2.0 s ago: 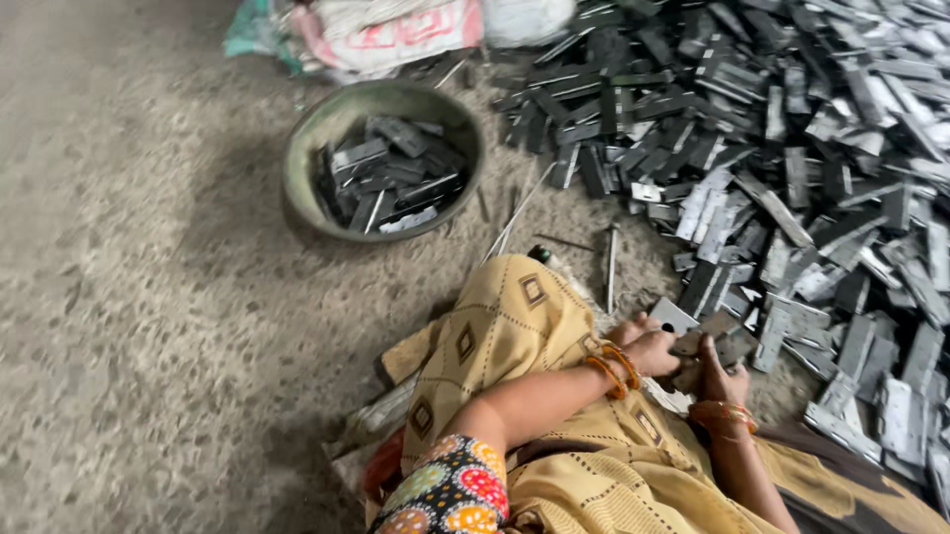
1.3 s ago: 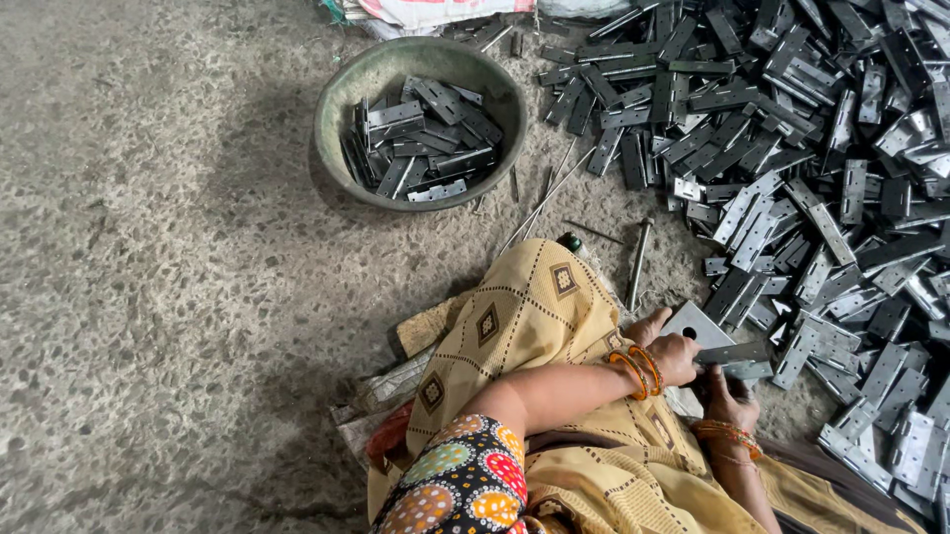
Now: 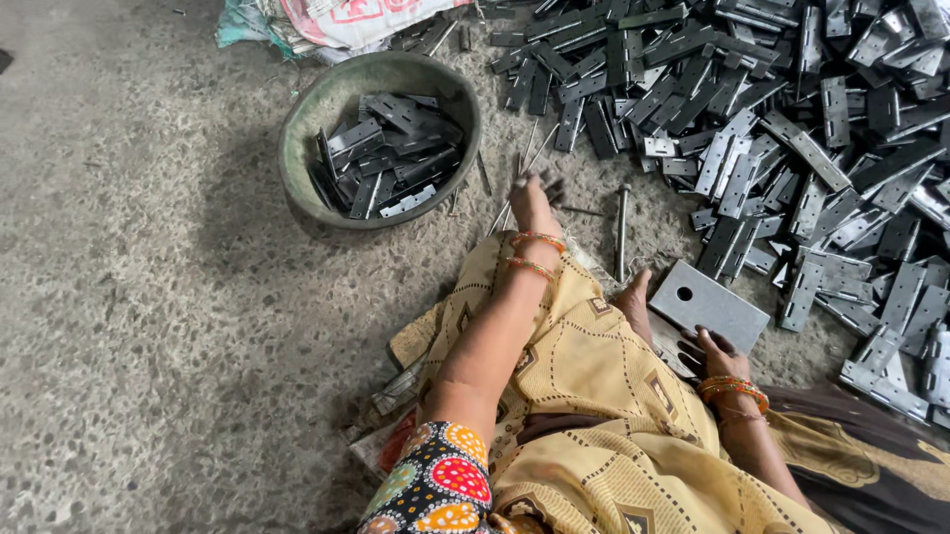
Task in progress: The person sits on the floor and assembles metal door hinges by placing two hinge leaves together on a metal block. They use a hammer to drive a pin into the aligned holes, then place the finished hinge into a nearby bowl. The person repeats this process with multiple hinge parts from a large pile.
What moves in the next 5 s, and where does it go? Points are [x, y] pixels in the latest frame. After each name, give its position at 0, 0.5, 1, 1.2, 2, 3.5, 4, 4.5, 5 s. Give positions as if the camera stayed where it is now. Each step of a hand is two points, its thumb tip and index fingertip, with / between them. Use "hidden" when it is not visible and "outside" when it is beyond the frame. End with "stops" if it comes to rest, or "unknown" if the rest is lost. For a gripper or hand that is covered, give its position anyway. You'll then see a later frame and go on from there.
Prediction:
dark steel door hinge: [718, 248] [718, 248] [718, 248] [718, 248] [758, 228] [818, 299] [793, 309] [856, 244] [764, 293]
left hand: [533, 169]/[544, 169] [656, 213]/[659, 220] [675, 222]/[682, 229] [682, 220]/[685, 228] [694, 214]/[702, 219] [743, 339]/[748, 307] [727, 326]/[719, 330] [762, 267]/[755, 256] [696, 308]/[689, 299]
right hand: [703, 329]/[696, 325] [694, 346]/[688, 343] [694, 348]/[691, 344] [722, 317]/[727, 315] [720, 262]/[768, 243] [788, 312]/[814, 307] [744, 304]/[778, 300] [746, 294]/[771, 296] [733, 291]/[759, 286]

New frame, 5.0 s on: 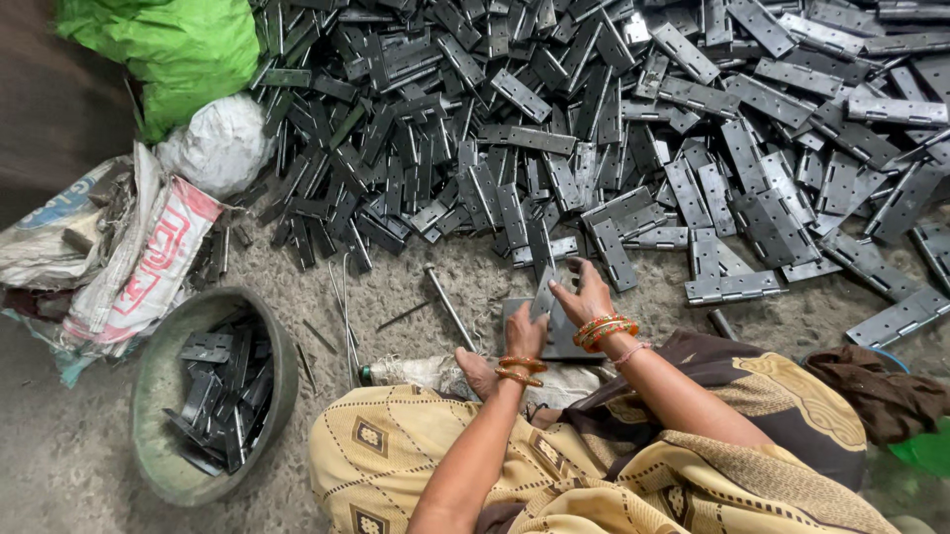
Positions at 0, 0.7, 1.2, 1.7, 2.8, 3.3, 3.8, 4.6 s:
long steel bolt used as a hammer: [451, 309] [451, 309] [451, 309] [451, 309] [451, 309] [438, 294] [439, 297] [425, 292]
dark steel door hinge: [543, 294] [539, 294] [536, 293] [549, 298] [541, 303] [563, 287] [558, 299] [568, 293]
left hand: [545, 309]/[536, 304] [534, 317]/[527, 308] [544, 321]/[534, 316] [531, 303]/[545, 306] [521, 301]/[529, 302] [471, 296]/[476, 298] [463, 314]/[446, 319] [434, 288]/[439, 301]
right hand: [551, 282]/[573, 257] [550, 282]/[571, 259] [544, 284]/[571, 266] [540, 281]/[561, 270] [544, 278]/[544, 279] [550, 285]/[577, 271] [565, 313]/[575, 289] [584, 305]/[594, 296]

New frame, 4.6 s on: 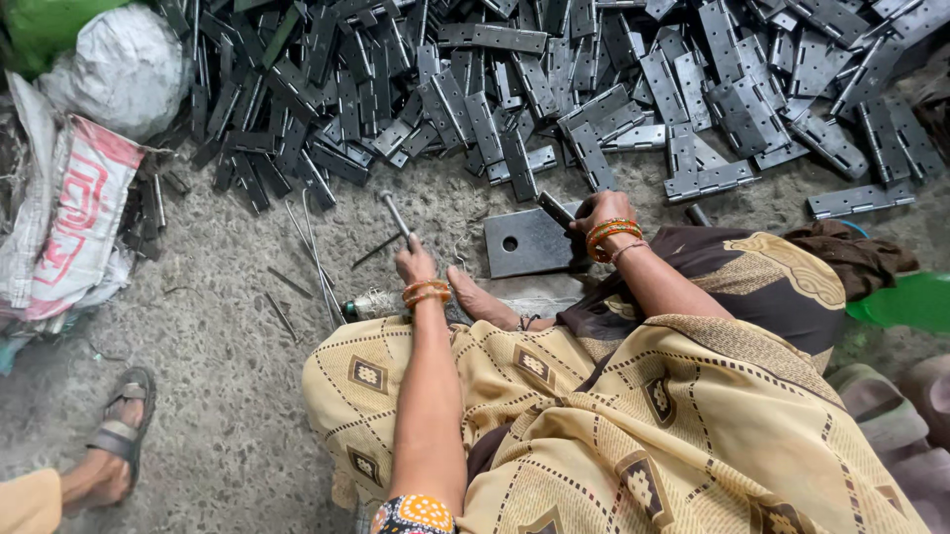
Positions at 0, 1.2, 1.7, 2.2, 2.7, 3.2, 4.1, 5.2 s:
long steel bolt used as a hammer: [402, 230] [518, 210] [534, 217] [525, 251] [520, 251] [499, 218] [518, 200] [399, 217]
left hand: [410, 225]/[417, 239] [527, 229]/[522, 233] [531, 240]/[520, 253] [516, 268]/[505, 270] [514, 271]/[504, 274] [500, 251]/[499, 248] [507, 236]/[498, 220] [412, 239]/[417, 249]
right hand: [571, 226]/[581, 216] [569, 229]/[578, 217] [571, 238]/[592, 205] [575, 236]/[600, 219] [576, 227]/[583, 219] [558, 214]/[565, 197] [547, 222]/[549, 209] [557, 216]/[557, 205]

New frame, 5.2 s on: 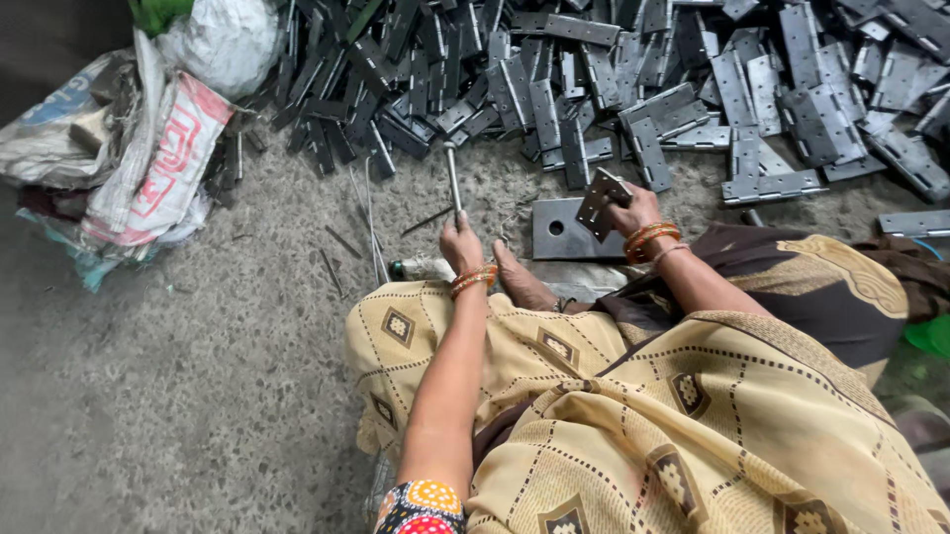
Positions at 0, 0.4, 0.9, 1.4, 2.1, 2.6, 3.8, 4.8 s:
long steel bolt used as a hammer: [454, 185] [478, 213] [495, 209] stops
dark steel door hinge: [603, 203] [611, 215] [595, 234] [563, 229] [447, 231] stops
dark steel door hinge: [574, 154] [574, 154] [574, 154] [574, 154] [574, 154] [574, 154] [620, 153] [555, 104]
left hand: [463, 208]/[467, 220] [494, 235]/[486, 234] [539, 226]/[531, 220] [541, 230]/[541, 225] [544, 214]/[541, 206] [590, 202]/[553, 176] [608, 207]/[586, 171] [545, 163]/[531, 150]
right hand: [608, 199]/[609, 189] [617, 205]/[620, 203] [596, 221]/[601, 217] [577, 213]/[579, 197] [647, 172]/[650, 158] [614, 182]/[617, 168] [646, 159]/[651, 143] [623, 179]/[626, 168]

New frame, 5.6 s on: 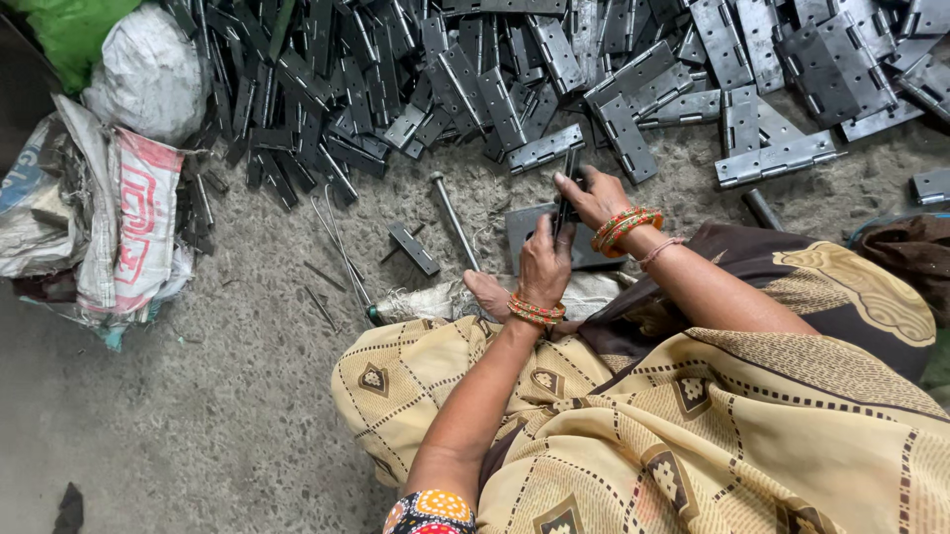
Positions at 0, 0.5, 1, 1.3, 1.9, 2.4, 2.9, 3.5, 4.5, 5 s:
long steel bolt used as a hammer: [456, 223] [456, 223] [456, 223] [448, 215] [432, 213] [419, 216] [359, 315] [479, 218] [541, 208] [486, 215]
dark steel door hinge: [566, 193] [565, 188] [559, 185] [562, 190] [515, 257] [527, 254] [529, 246] [537, 236] [538, 240] [547, 221]
left hand: [570, 221]/[560, 221] [566, 216]/[550, 191] [568, 212]/[546, 181] [490, 213]/[485, 204] [473, 240]/[457, 238] [431, 206]/[447, 221] [437, 283]/[449, 273] [512, 242]/[513, 235] [550, 224]/[538, 228] [511, 238]/[509, 233]
right hand: [555, 176]/[571, 179] [569, 165]/[567, 161] [574, 162]/[577, 165] [567, 192]/[596, 162] [582, 219]/[584, 199] [601, 214]/[605, 201] [603, 207]/[605, 196] [612, 203]/[611, 193] [605, 193]/[624, 165] [603, 208]/[634, 165]

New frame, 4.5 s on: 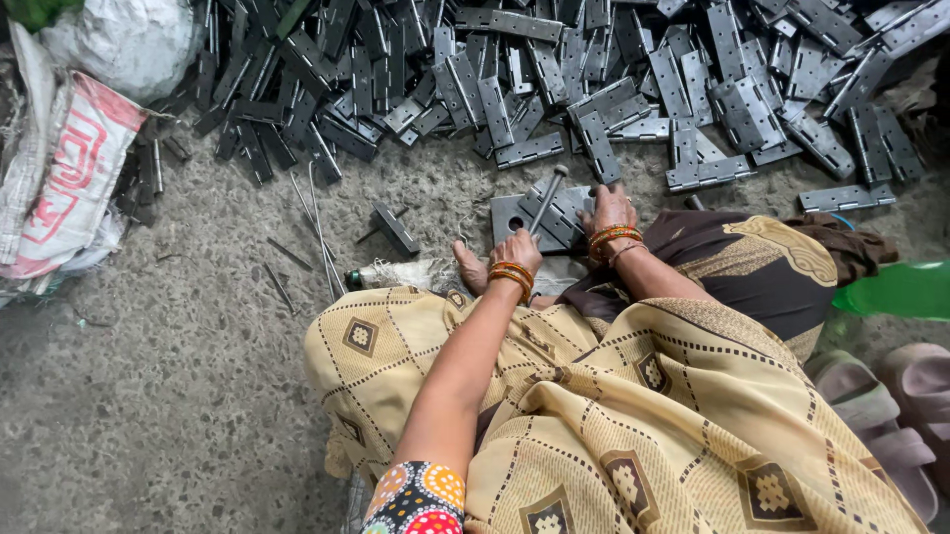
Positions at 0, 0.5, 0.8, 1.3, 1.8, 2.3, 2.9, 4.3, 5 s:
long steel bolt used as a hammer: [543, 205] [533, 171] [536, 207] [537, 216] [529, 236] [529, 239] [520, 223] [490, 198] [456, 87]
dark steel door hinge: [557, 212] [559, 206] [573, 209] [567, 207] [574, 214] [583, 173] [575, 194] stops
left hand: [535, 234]/[522, 240] [527, 216]/[519, 219] [520, 237]/[517, 228] [520, 246]/[517, 238] [516, 253]/[513, 256] [519, 256]/[509, 254] [513, 241]/[503, 241] [509, 205]/[520, 177] [495, 192]/[493, 160]
right hand: [580, 212]/[595, 191] [576, 227]/[599, 196] [588, 218]/[615, 217] [585, 227]/[608, 219] [579, 230]/[596, 227] [577, 200]/[583, 191] [570, 199]/[578, 183] stops

